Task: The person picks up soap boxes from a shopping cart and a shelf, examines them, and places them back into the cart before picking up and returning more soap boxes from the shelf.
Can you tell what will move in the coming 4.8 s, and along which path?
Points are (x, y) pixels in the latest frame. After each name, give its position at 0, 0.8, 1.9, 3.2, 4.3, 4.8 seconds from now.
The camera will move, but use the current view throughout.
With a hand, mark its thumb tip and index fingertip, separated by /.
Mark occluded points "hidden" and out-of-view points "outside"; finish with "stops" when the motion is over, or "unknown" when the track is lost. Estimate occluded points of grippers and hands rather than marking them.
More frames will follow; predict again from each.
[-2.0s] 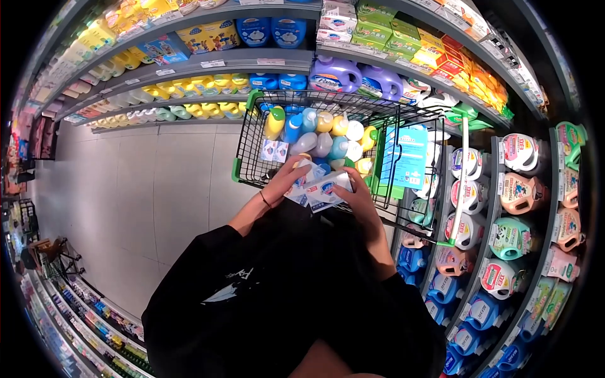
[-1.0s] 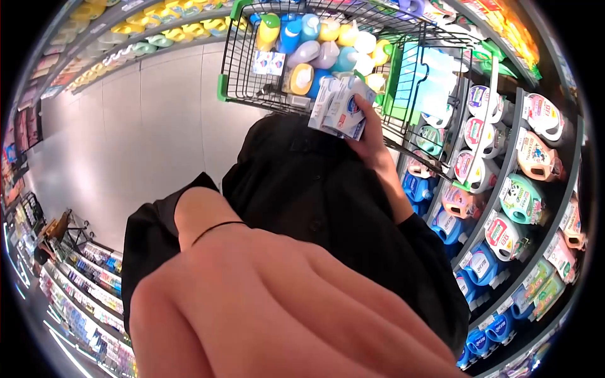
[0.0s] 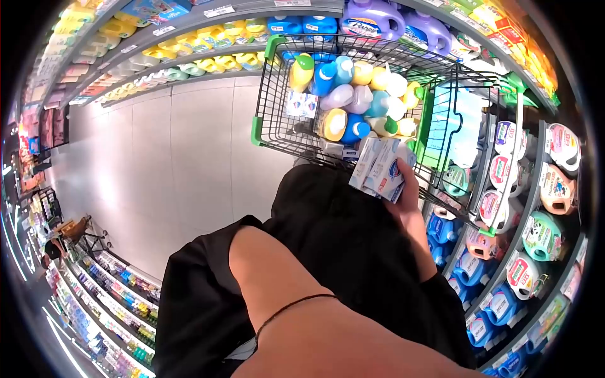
white and blue soap box: (364, 164) (363, 164) (364, 166) (366, 162) (369, 162) (399, 161)
white and blue soap box: (389, 170) (388, 170) (388, 172) (388, 167) (391, 169) (426, 173)
left hand: outside outside outside outside outside (353, 145)/(354, 133)
right hand: (400, 159)/(383, 151) (397, 161)/(378, 154) (399, 162)/(380, 151) (398, 157)/(382, 148) (399, 159)/(382, 148) (445, 168)/(420, 143)

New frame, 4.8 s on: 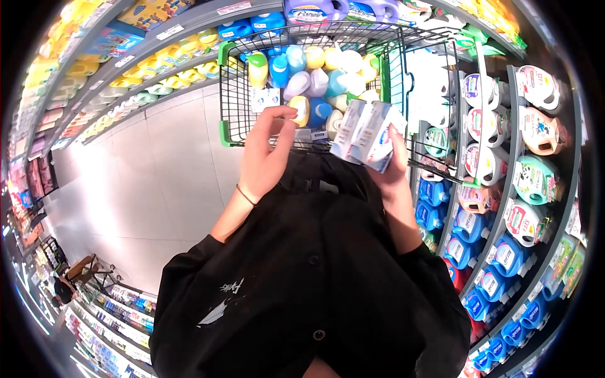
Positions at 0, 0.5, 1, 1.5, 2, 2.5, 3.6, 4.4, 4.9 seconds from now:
white and blue soap box: (347, 129) (326, 154) (328, 143) (306, 130) (309, 148) (311, 145) (314, 145) (314, 145) (328, 153)
white and blue soap box: (376, 135) (349, 158) (362, 141) (364, 136) (344, 144) (344, 144) (345, 143) (346, 148) (340, 150)
left hand: (293, 125)/(293, 114) (334, 145)/(328, 124) (321, 133)/(318, 117) (292, 121)/(292, 107) (308, 139)/(313, 125) (311, 136)/(315, 121) (318, 140)/(318, 123) (323, 139)/(317, 125) (336, 145)/(334, 128)
right hand: (394, 126)/(365, 108) (354, 145)/(346, 123) (376, 131)/(354, 123) (368, 129)/(356, 118) (339, 149)/(333, 131) (345, 132)/(337, 123) (344, 132)/(337, 122) (348, 133)/(339, 125) (396, 144)/(384, 123)

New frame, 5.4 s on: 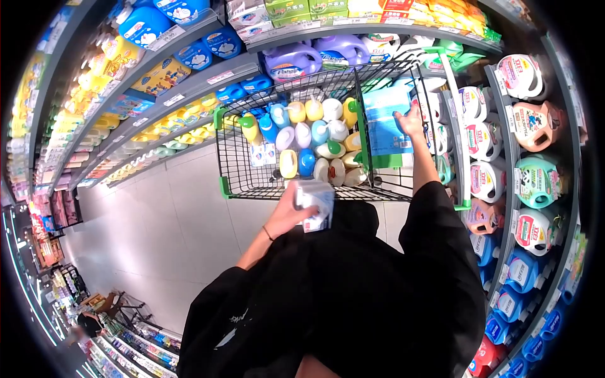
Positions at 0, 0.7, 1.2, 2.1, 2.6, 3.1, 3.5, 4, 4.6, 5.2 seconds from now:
white and blue soap box: (310, 200) hidden hidden hidden hidden hidden hidden hidden (375, 181) (293, 188)
white and blue soap box: (317, 208) (386, 195) (388, 194) (387, 196) (388, 196) (387, 196) (387, 197) (391, 199) (381, 191) (301, 192)
large flat blue box: (389, 120) (388, 118) (395, 98) (383, 101) (385, 101) (365, 95) stops
left hand: (316, 209)/(310, 184) (385, 203)/(384, 165) (392, 203)/(385, 161) (385, 212)/(380, 178) (383, 211)/(382, 176) (382, 212)/(379, 179) (381, 210)/(379, 175) (384, 212)/(385, 173) (376, 195)/(371, 170) (298, 192)/(288, 182)
right hand: (395, 113)/(413, 101) (390, 116)/(407, 98) (397, 96)/(413, 74) (390, 93)/(404, 80) (390, 94)/(404, 79) (363, 88)/(375, 76) (390, 92)/(388, 89) (398, 114)/(393, 111) (395, 186)/(387, 156) (302, 194)/(303, 183)

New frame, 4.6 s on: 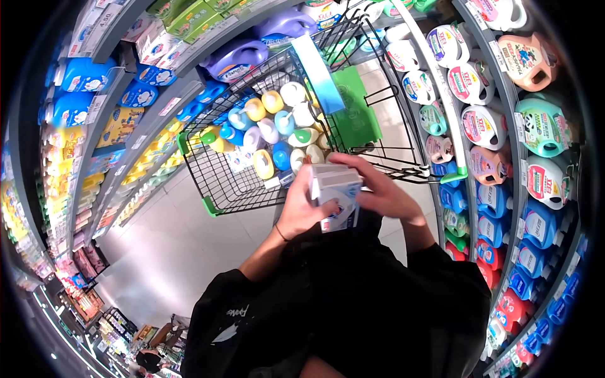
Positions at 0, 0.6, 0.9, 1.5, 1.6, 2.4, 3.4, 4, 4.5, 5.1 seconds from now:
white and blue soap box: (329, 192) (266, 205) (245, 208) (249, 175) (252, 177) (256, 179) (248, 176) (258, 172) stops
white and blue soap box: (339, 201) (283, 206) (268, 202) (286, 198) (287, 202) (258, 179) (259, 182) stops
left hand: (336, 206)/(328, 174) (265, 209)/(255, 198) (234, 211)/(232, 200) (241, 180)/(236, 171) (245, 181)/(239, 171) (253, 179)/(247, 177) (243, 182)/(239, 181) (250, 180)/(245, 180) (245, 180)/(243, 177) (249, 184)/(249, 183)
right hand: (351, 197)/(336, 159) (267, 213)/(269, 196) (240, 209)/(247, 201) (249, 202)/(261, 200) (251, 205)/(263, 202) (241, 184)/(249, 170) (251, 190)/(249, 178) (248, 190)/(248, 179) (250, 192)/(248, 179) (260, 189)/(254, 179)

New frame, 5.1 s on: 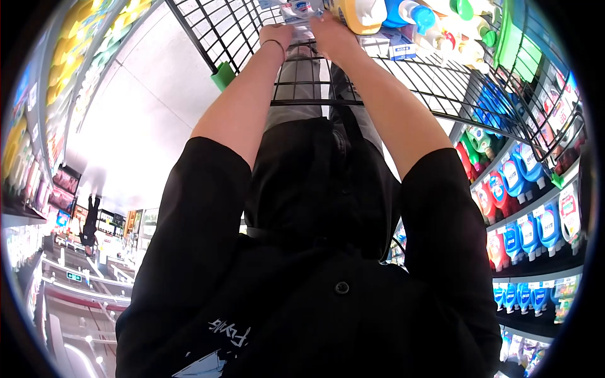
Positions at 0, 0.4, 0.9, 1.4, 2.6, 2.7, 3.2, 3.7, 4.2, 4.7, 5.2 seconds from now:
left hand: (290, 28)/(287, 27) (287, 26)/(285, 16) (285, 15)/(289, 4) (334, 121)/(328, 102) (422, 158)/(423, 139) (420, 161)/(421, 140) (367, 177)/(368, 154) (363, 177)/(363, 152) unknown
right hand: (324, 43)/(314, 23) (308, 45)/(317, 30) (320, 53)/(319, 39) (437, 140)/(440, 119) unknown

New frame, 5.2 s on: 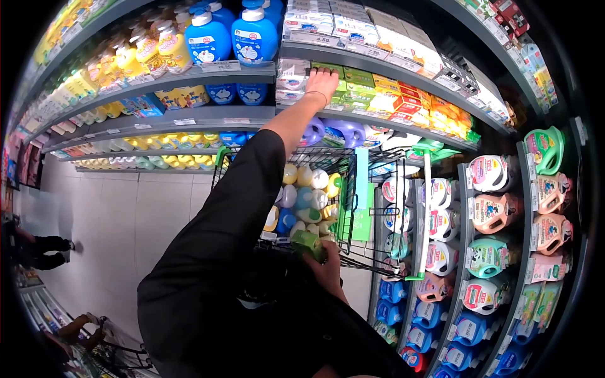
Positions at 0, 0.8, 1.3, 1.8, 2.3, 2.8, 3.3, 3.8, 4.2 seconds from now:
green soap box: (308, 244) (314, 240) (297, 259) (283, 246) (279, 234) (276, 232) (268, 230) (274, 224) (275, 219)
green soap box: (326, 74) (255, 240) (247, 270) (233, 237) (227, 223) (233, 228) (238, 224) (244, 232) (246, 237)
left hand: (329, 84)/(332, 77) (245, 239)/(248, 223) (233, 266)/(255, 257) (225, 226)/(245, 225) (218, 207)/(240, 212) (220, 209)/(248, 215) (236, 221)/(241, 211) (241, 226)/(238, 218) (240, 226)/(240, 220)
right hand: (306, 256)/(318, 244) (324, 238)/(315, 229) (307, 250)/(287, 254) (298, 235)/(276, 233) (298, 222)/(270, 218) (296, 220)/(266, 216) (277, 230)/(263, 223) (281, 229)/(285, 217) (279, 228)/(284, 214)

